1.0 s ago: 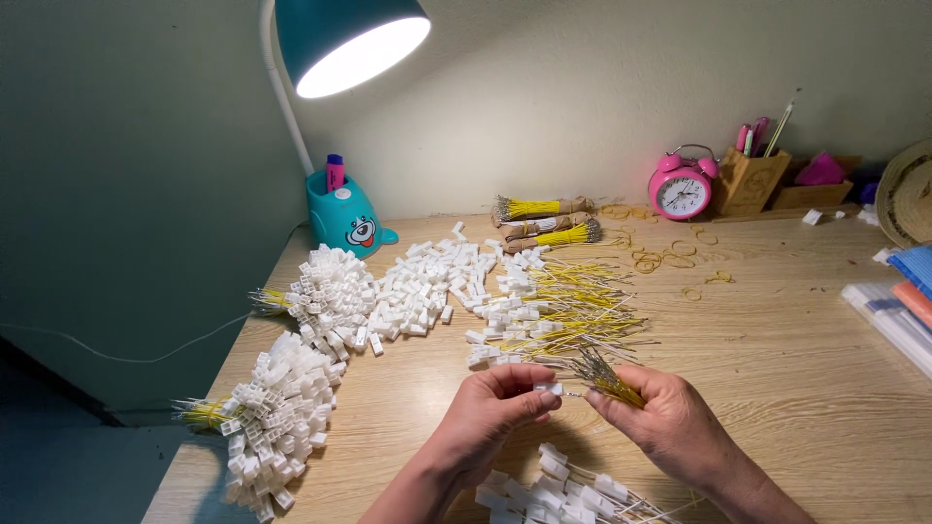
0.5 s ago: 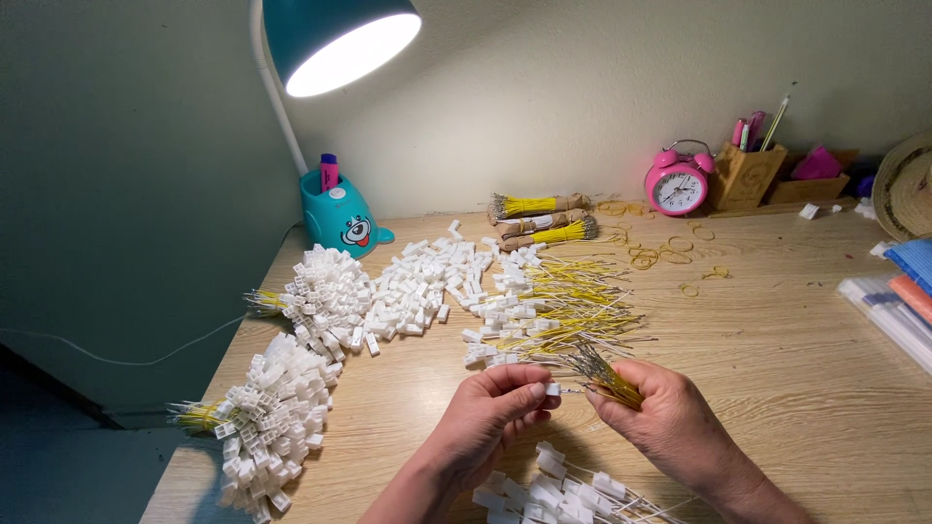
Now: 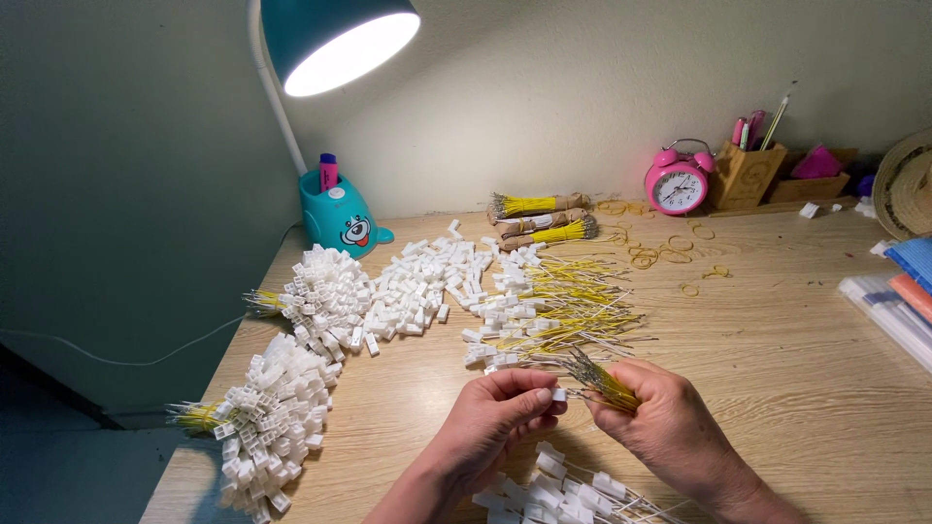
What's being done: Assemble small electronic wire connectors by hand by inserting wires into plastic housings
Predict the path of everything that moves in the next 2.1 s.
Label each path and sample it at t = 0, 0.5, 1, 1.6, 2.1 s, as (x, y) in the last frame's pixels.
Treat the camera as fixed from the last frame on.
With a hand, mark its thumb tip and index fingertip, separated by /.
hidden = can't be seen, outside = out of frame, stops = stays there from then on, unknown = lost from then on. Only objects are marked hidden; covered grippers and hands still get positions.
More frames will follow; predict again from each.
bundle of yellow wires: (601, 381) (599, 386) (596, 390) (609, 375) (691, 335)
white plastic connector housing with wire: (559, 394) (565, 399) (568, 404) (558, 377) (508, 352)
left hand: (551, 394)/(556, 381) (558, 400)/(560, 387) (561, 405)/(560, 393) (546, 379)/(549, 364) (523, 359)/(523, 332)
right hand: (592, 402)/(610, 415) (588, 403)/(605, 417) (584, 406)/(612, 422) (593, 391)/(595, 401) (665, 348)/(659, 340)

